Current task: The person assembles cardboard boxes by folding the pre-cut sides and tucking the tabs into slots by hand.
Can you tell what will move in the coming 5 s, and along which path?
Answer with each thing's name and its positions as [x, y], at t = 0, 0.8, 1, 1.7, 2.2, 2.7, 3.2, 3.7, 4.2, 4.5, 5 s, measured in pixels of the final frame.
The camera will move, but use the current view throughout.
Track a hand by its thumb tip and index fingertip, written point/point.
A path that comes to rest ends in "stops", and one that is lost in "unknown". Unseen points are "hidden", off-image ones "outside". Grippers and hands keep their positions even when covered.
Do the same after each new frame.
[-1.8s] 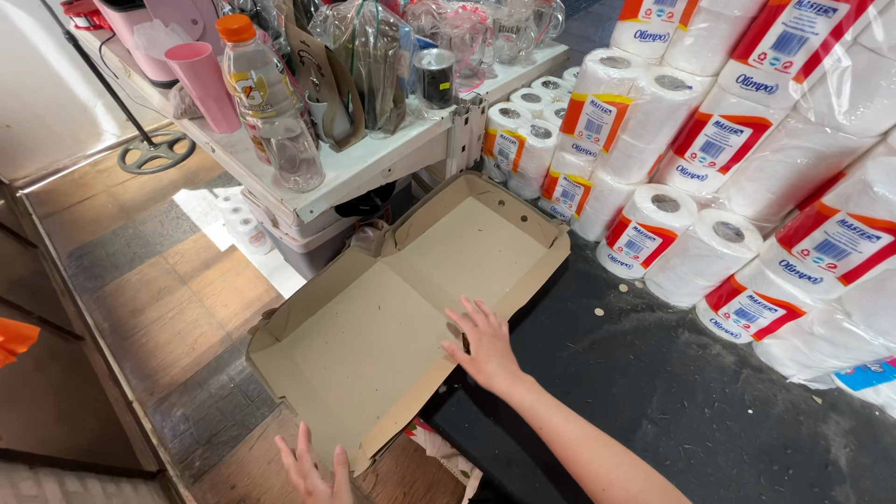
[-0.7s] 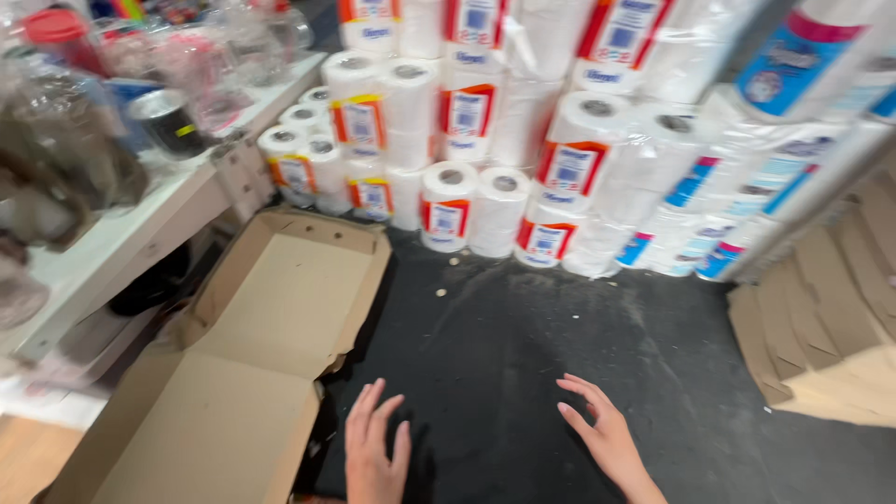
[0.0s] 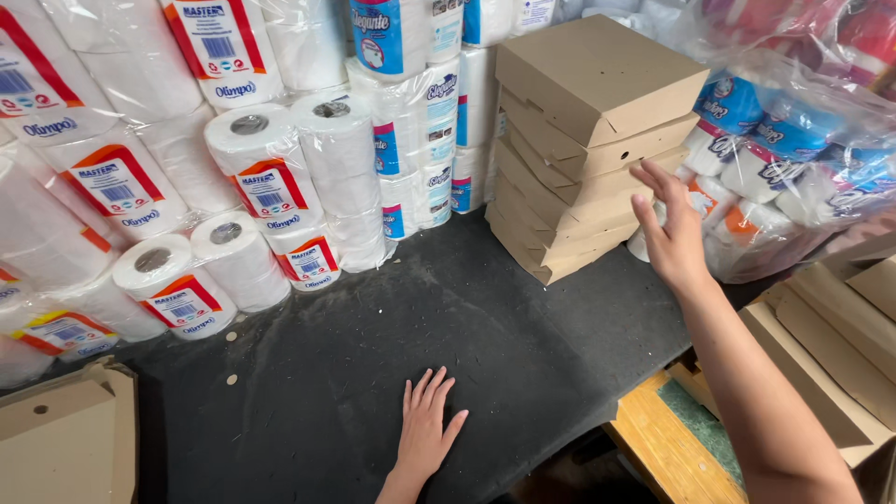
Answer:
brown cardboard pizza box: [599, 78] [600, 57] [559, 71] [339, 340] [353, 332] [335, 315] [331, 316] [333, 316] [336, 312] [333, 315] [336, 321]
left hand: [465, 410]/[453, 381] [468, 410]/[452, 378] [442, 399]/[431, 366] [324, 377]/[334, 359] [361, 375]/[354, 338] [326, 398]/[279, 352] [314, 412]/[265, 366] [318, 418]/[273, 373] [316, 419]/[272, 376] [295, 412]/[275, 378] [297, 404]/[300, 411]
right hand: [637, 197]/[640, 169] [607, 110]/[601, 54] [593, 130]/[588, 94] [413, 330]/[404, 280] [423, 314]/[417, 290] [415, 307]/[424, 281] [416, 321]/[410, 305] [422, 308]/[432, 321] [442, 284]/[435, 297] [458, 276]/[446, 293] [468, 278]/[460, 304]

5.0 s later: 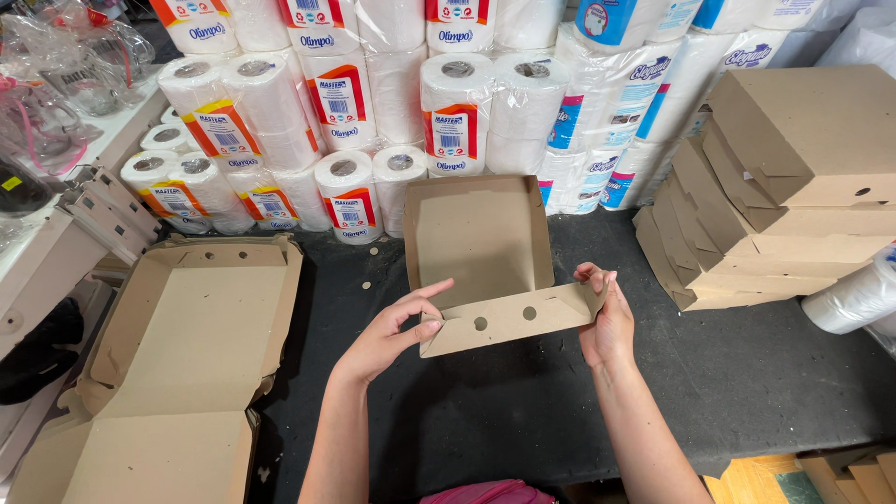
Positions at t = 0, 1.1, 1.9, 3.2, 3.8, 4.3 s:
brown cardboard pizza box: [487, 266] [488, 306] [496, 300] [496, 297] [456, 305] [415, 304]
left hand: [439, 322]/[438, 330] [426, 424]/[432, 418] [459, 370]/[458, 384] [442, 361]/[450, 363] [382, 368]/[393, 367] [454, 382]/[457, 383]
right hand: [619, 272]/[601, 294] [550, 242]/[556, 247] [584, 336]/[575, 328] [488, 371]/[485, 370] [530, 370]/[529, 362] [485, 372]/[486, 372]

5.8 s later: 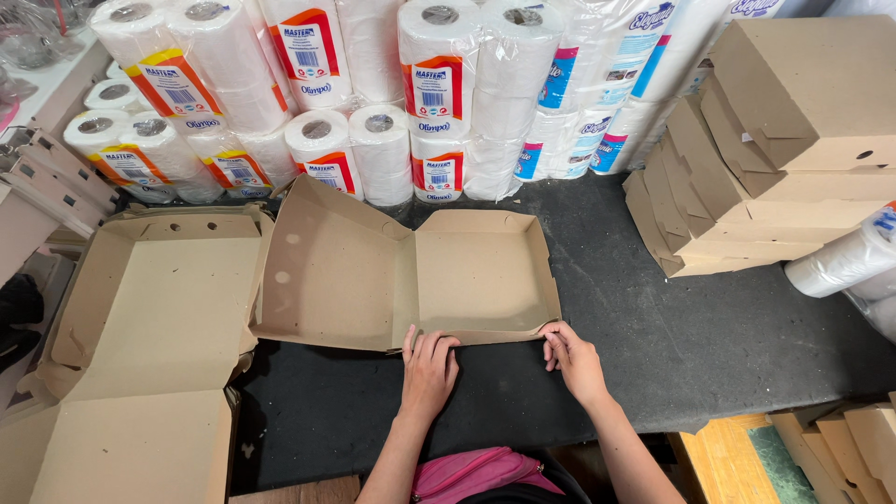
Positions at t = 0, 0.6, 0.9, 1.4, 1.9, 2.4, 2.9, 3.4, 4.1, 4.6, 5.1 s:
brown cardboard pizza box: [412, 276] [405, 277] [405, 275] [403, 275] [402, 271] [419, 282] [450, 211] [396, 222] [414, 273] [415, 272] [435, 277]
left hand: [448, 351]/[456, 345] [517, 352]/[526, 336] [515, 343]/[514, 339] [517, 338]/[508, 343] [502, 318]/[497, 308] [471, 194]/[467, 193] [409, 125]/[400, 106] [283, 284]/[299, 258] [427, 342]/[429, 342] [429, 332]/[430, 337] [433, 334]/[436, 334]
right hand: [549, 336]/[538, 340] [539, 341]/[529, 342] [538, 343]/[530, 347] [557, 341]/[546, 343] [548, 305]/[548, 286] [591, 296]/[591, 268] [615, 304]/[621, 274] [491, 355]/[488, 344] [518, 333]/[525, 338] [518, 333]/[523, 338] [550, 331]/[564, 342]

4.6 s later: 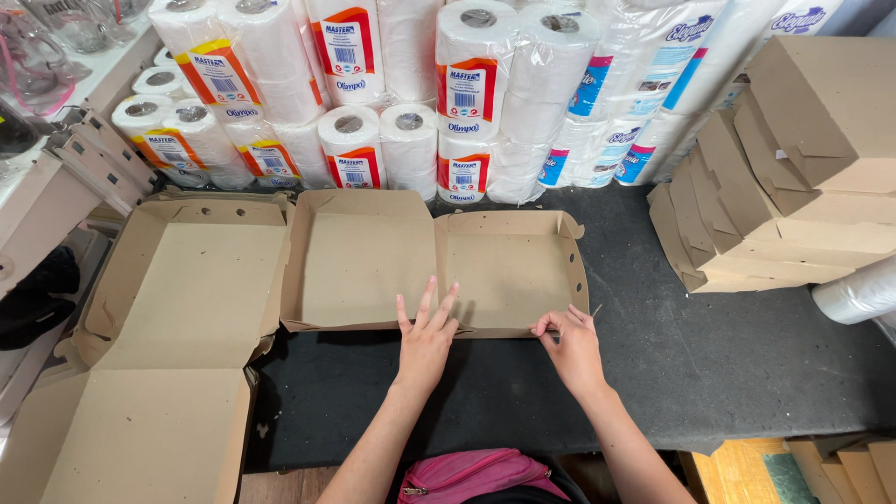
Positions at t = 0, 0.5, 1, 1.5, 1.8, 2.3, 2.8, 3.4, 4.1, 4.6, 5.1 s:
brown cardboard pizza box: [437, 266] [456, 272] [478, 279] [480, 284] [479, 280] [480, 285] [485, 291] [124, 471] [98, 424] [108, 416] [155, 372]
left hand: [446, 325]/[448, 330] [450, 327]/[454, 328] [380, 343]/[370, 343] [352, 332]/[352, 331] [339, 341]/[335, 344] [337, 316]/[339, 308] [306, 344]/[313, 323] outside outside outside outside
right hand: [534, 333]/[540, 338] [567, 334]/[581, 345] [590, 345]/[572, 344] [452, 344]/[444, 348] [456, 342]/[451, 345] [487, 382]/[476, 354] [594, 343]/[593, 335] [370, 292]/[366, 267] [256, 307]/[245, 285] [220, 435]/[202, 383] [238, 432]/[219, 377]

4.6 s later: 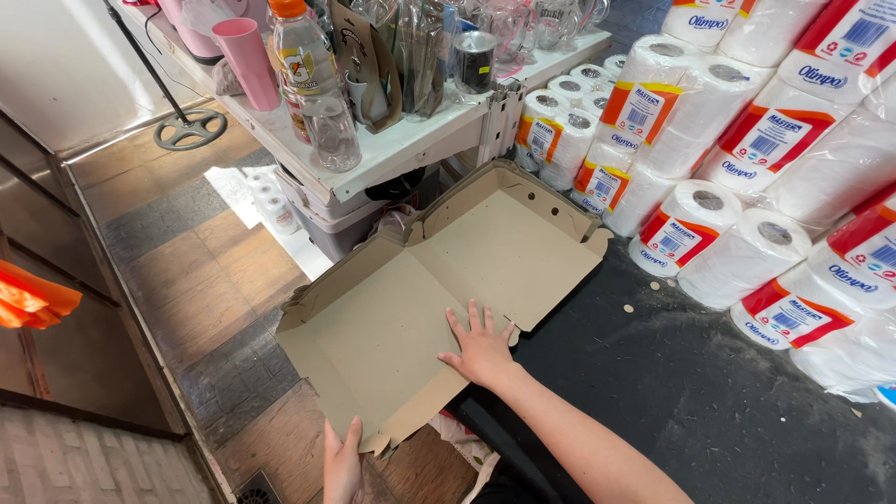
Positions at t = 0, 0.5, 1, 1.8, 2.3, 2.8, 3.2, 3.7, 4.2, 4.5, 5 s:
brown cardboard pizza box: [442, 294] [496, 289] stops
brown cardboard pizza box: outside outside outside outside hidden hidden outside [843, 438] [851, 437] [851, 433] [848, 423]
left hand: [354, 418]/[329, 414] [342, 414]/[302, 402] [698, 458]/[714, 434] outside outside outside/[803, 465] [824, 460]/[875, 409] [692, 394]/[722, 346] [726, 438]/[780, 433] [733, 450]/[768, 444] [695, 465]/[718, 457]
right hand: [438, 352]/[450, 308] [466, 365]/[478, 317] outside outside outside outside outside outside [853, 502]/outside [855, 493]/outside outside

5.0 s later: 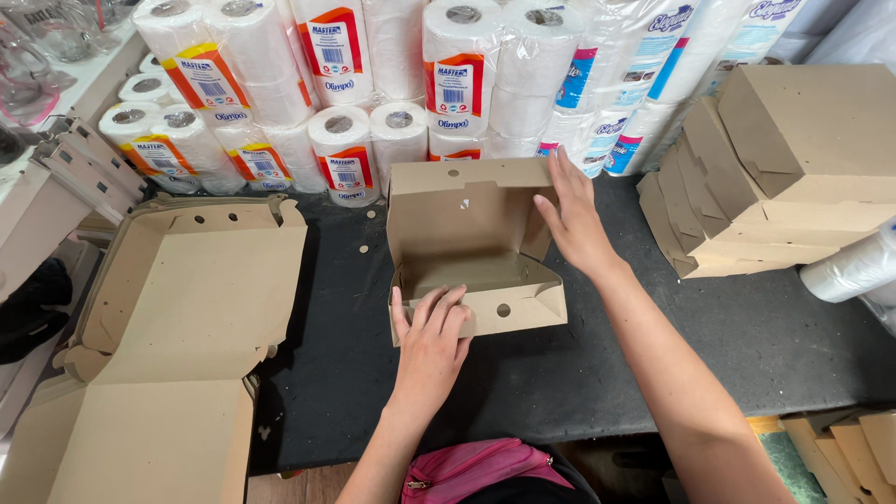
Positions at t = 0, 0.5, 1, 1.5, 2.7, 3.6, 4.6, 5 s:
brown cardboard pizza box: [473, 252] [470, 252] [463, 249] [460, 248] [467, 248] [473, 247] [514, 253] [534, 254]
left hand: [464, 335]/[464, 321] [462, 346]/[467, 345] [464, 353]/[471, 352] [464, 353]/[476, 341] [464, 351]/[479, 320] [409, 324]/[410, 333] [463, 361]/[460, 351] [537, 378]/[536, 334]
right hand: [542, 194]/[548, 154] [552, 219]/[552, 179] [527, 205]/[537, 161] [549, 326]/[549, 315] [599, 288]/[580, 324] [602, 287]/[585, 324] [600, 235]/[598, 237] [633, 272]/[620, 269]

